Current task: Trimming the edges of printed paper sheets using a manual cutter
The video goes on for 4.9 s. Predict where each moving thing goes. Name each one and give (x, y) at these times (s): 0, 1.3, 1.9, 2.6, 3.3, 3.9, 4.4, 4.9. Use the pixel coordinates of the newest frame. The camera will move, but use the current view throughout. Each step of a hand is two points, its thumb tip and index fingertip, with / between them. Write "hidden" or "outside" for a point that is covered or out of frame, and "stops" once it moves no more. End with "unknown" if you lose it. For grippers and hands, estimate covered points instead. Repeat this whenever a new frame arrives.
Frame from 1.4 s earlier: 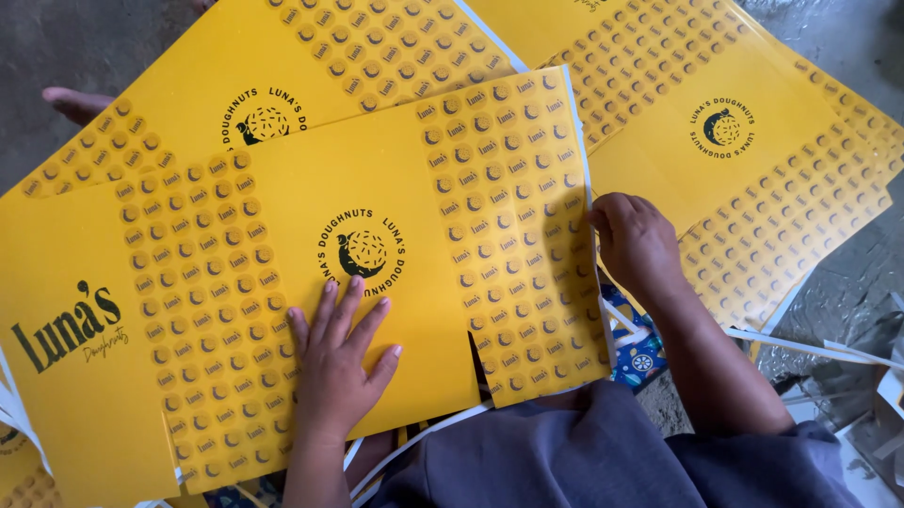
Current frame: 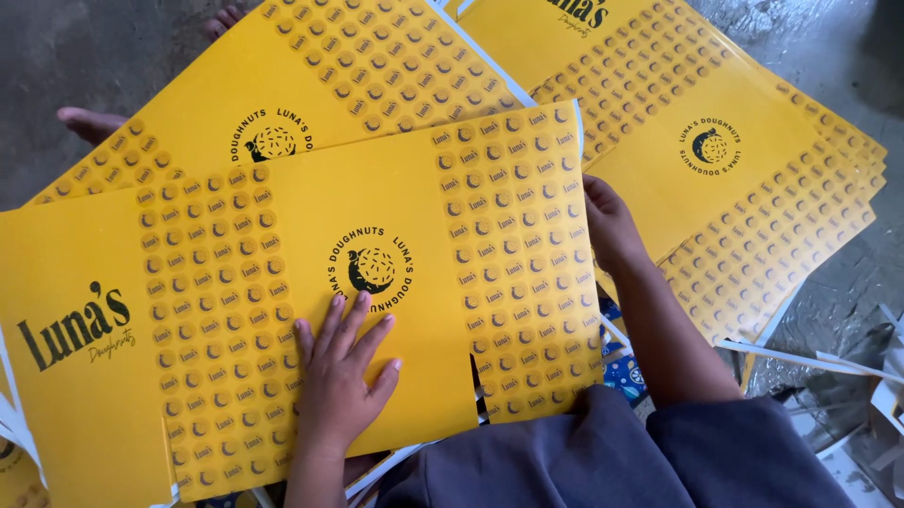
yellow printed doughnut box sheet: (290, 303) (546, 154) (690, 127) (681, 133) outside stops
yellow printed doughnut box sheet: (233, 113) (233, 113) (233, 113) (233, 113) (233, 113) (233, 113) (266, 211) (277, 195)
left hand: (394, 361)/(392, 320) (449, 338)/(441, 287) (442, 339)/(435, 290) (439, 339)/(431, 292) (296, 427)/(227, 413) (236, 470)/(199, 456) (207, 492)/(196, 487) outside
right hand: (570, 188)/(561, 185) (765, 268)/(785, 278) (794, 288)/(797, 285) (742, 269)/(774, 256) (439, 305)/(418, 286) (357, 365)/(317, 337) (354, 341)/(335, 353) (415, 299)/(417, 290)

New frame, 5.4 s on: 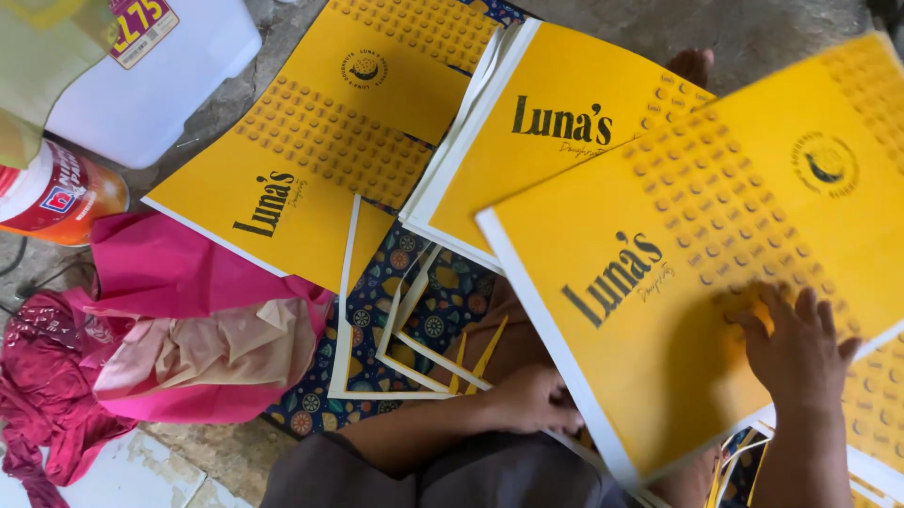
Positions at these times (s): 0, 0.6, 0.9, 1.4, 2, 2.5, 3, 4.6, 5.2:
yellow printed doughnut box sheet: (756, 226) (741, 242) (739, 245) (748, 237) (761, 240) (762, 229) (786, 235) (826, 272) (826, 276)
white paper edge strip: hidden hidden hidden (571, 370) (549, 321) (576, 360) (549, 344) (562, 366) (591, 390)
left hand: (581, 422)/(590, 403) (500, 275)/(498, 294) (499, 286)/(500, 301) (506, 300)/(505, 313) (493, 299)/(498, 294) (566, 341)/(561, 353) (552, 345)/(551, 357) (563, 359)/(535, 307) (657, 321)/(659, 273)
right hand: (749, 320)/(766, 289) (650, 303)/(666, 260) (648, 292)/(665, 255) (652, 287)/(669, 252) (666, 269)/(682, 242) (678, 291)/(687, 253) (697, 271)/(709, 244) (627, 416)/(600, 415) (620, 385)/(607, 394)

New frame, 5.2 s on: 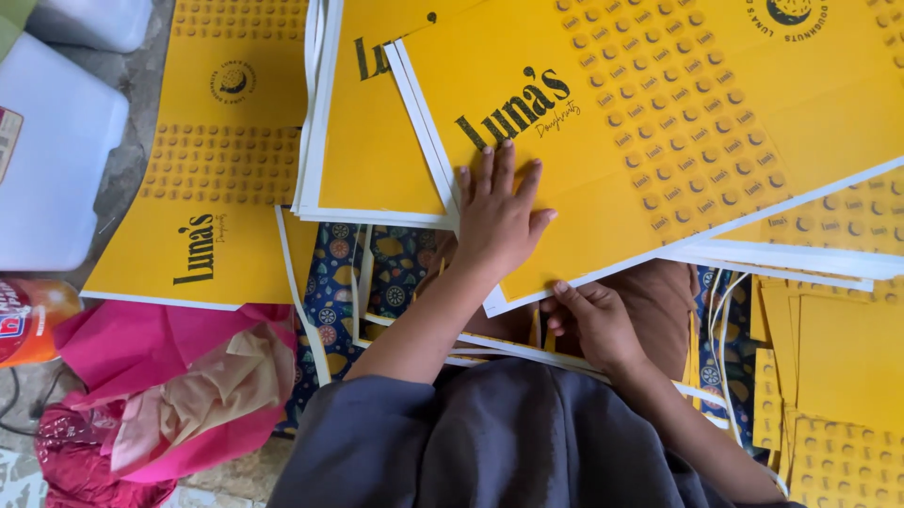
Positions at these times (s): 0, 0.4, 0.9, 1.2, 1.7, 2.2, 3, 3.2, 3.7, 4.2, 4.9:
yellow printed doughnut box sheet: (713, 92) (718, 91) (714, 159) (711, 159) (710, 175) (699, 178) (640, 162) (632, 156) (616, 168) (599, 163) (556, 120)
white paper edge strip: (530, 301) (539, 299) (575, 304) (580, 302) (590, 312) (612, 327) (670, 352) (663, 350) (679, 370) (665, 369) (657, 367)
left hand: (551, 211)/(538, 164) (536, 219)/(528, 168) (530, 202)/(528, 149) (629, 188)/(611, 127) (600, 197)/(597, 136) (591, 187)/(585, 132) (618, 204)/(619, 144) (728, 239)/(730, 169) (728, 241)/(728, 173) (693, 244)/(703, 177) (732, 253)/(731, 184)
right hand: (553, 285)/(547, 298) (573, 290)/(554, 305) (608, 295)/(593, 308) (599, 298)/(581, 299) (651, 293)/(626, 319) (630, 319)/(620, 338) (713, 333)/(694, 348) (695, 333)/(673, 359) (719, 365)/(704, 381) (796, 393)/(763, 396) (700, 380)/(690, 393)

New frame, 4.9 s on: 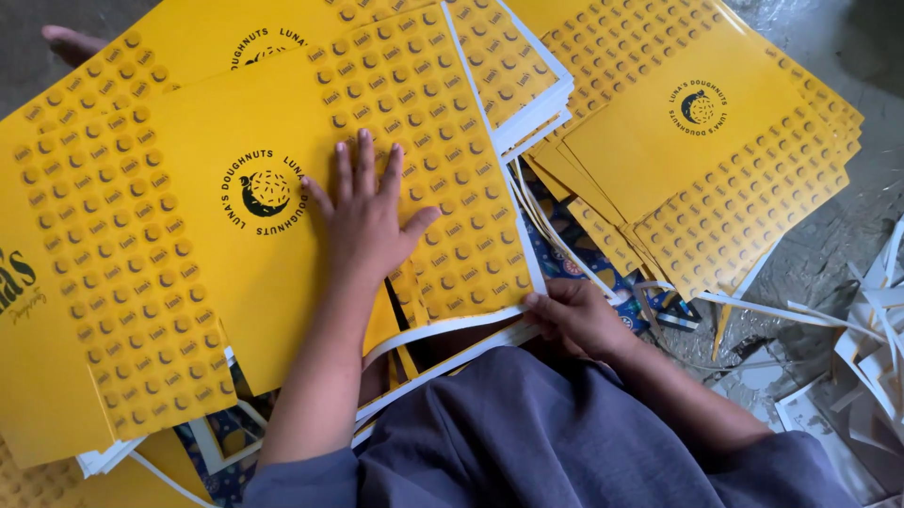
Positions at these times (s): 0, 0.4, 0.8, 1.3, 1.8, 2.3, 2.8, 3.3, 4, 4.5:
yellow printed doughnut box sheet: (191, 240) (191, 240) (183, 242) (181, 229) (176, 220) (176, 225) (184, 237) (190, 246) (159, 211) (164, 229)
white paper edge strip: (487, 319) (518, 328) (527, 323) (519, 338) (551, 315) (544, 302) (546, 279) (542, 244) (555, 237) (541, 279)
left hand: (439, 205)/(395, 148) (436, 212)/(397, 153) (437, 223)/(400, 161) (437, 228)/(402, 169) (436, 228)/(403, 169) (438, 237)/(407, 176) (441, 239)/(405, 170) (438, 237)/(405, 170) (442, 239)/(406, 168) (428, 196)/(381, 135)
right hand: (522, 302)/(526, 315) (540, 304)/(548, 321) (526, 247)/(521, 249) (518, 239)/(516, 251) (533, 214)/(528, 227) (498, 181)/(511, 199) (510, 183)/(515, 204) (515, 184)/(520, 205) (549, 183)/(558, 206) (520, 208)/(526, 175)

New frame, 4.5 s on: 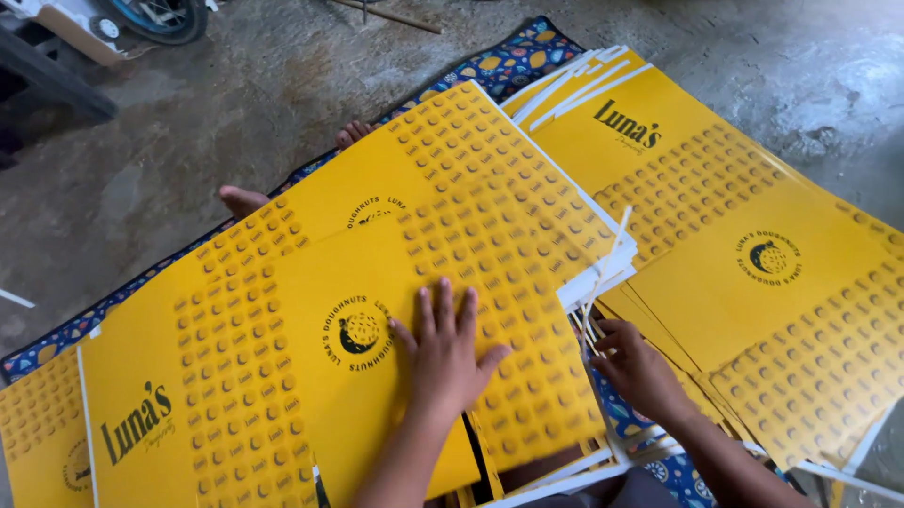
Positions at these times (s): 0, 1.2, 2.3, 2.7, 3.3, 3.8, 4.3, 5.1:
yellow printed doughnut box sheet: (297, 374) (716, 204) outside stops
yellow printed doughnut box sheet: (332, 209) (332, 209) (332, 209) (332, 209) (332, 209) (350, 281) (342, 279) (335, 297)
left hand: (508, 345)/(471, 289) (637, 448)/(650, 407) outside/(434, 494) outside outside outside outside outside
right hand: (596, 359)/(601, 326) (811, 383)/(810, 396) (520, 469)/(506, 448) (389, 464)/(373, 452) (371, 448)/(332, 410) (388, 420)/(350, 387) (366, 438)/(336, 394) outside/(289, 490)

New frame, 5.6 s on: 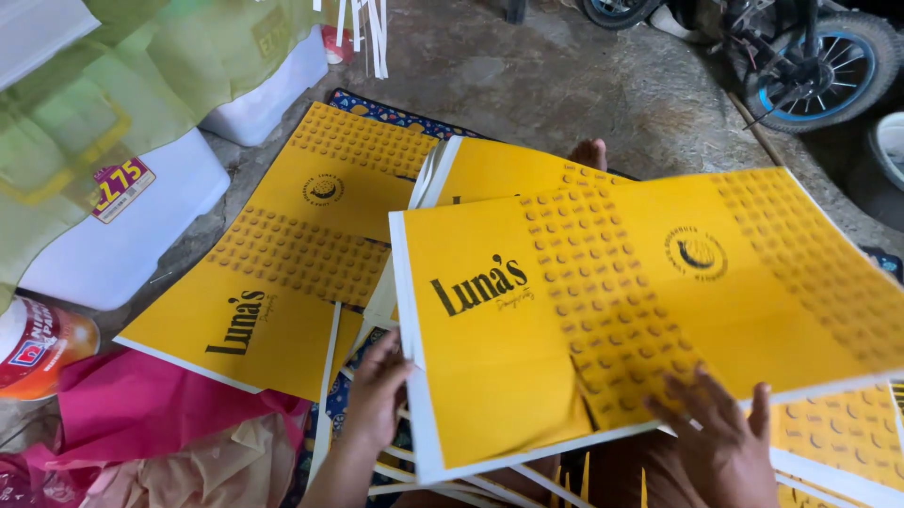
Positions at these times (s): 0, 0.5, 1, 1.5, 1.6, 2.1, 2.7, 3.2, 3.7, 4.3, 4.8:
yellow printed doughnut box sheet: (636, 296) (657, 289) (659, 290) (653, 290) (651, 281) (652, 289) (667, 298) (676, 294) (692, 298) (717, 312) (738, 325)
white paper edge strip: hidden hidden hidden (525, 423) (529, 424) (535, 438) (529, 416) (506, 395) (516, 419) (514, 413) (504, 425)
left hand: (414, 366)/(406, 330) (507, 402)/(502, 408) (461, 358)/(461, 378) (463, 371)/(462, 396) (462, 372)/(462, 399) (463, 371)/(467, 401) (499, 391)/(491, 386) (497, 393)/(496, 400) (505, 394)/(501, 416) (512, 401)/(505, 425) (523, 425)/(510, 415)
right hand: (682, 428)/(654, 396) (623, 376)/(615, 341) (555, 372)/(544, 329) (550, 359)/(542, 324) (550, 357)/(542, 324) (547, 349)/(542, 323) (557, 330)/(551, 301) (572, 346)/(569, 316) (572, 334)/(571, 307) (584, 350)/(582, 313) (578, 328)/(583, 300)

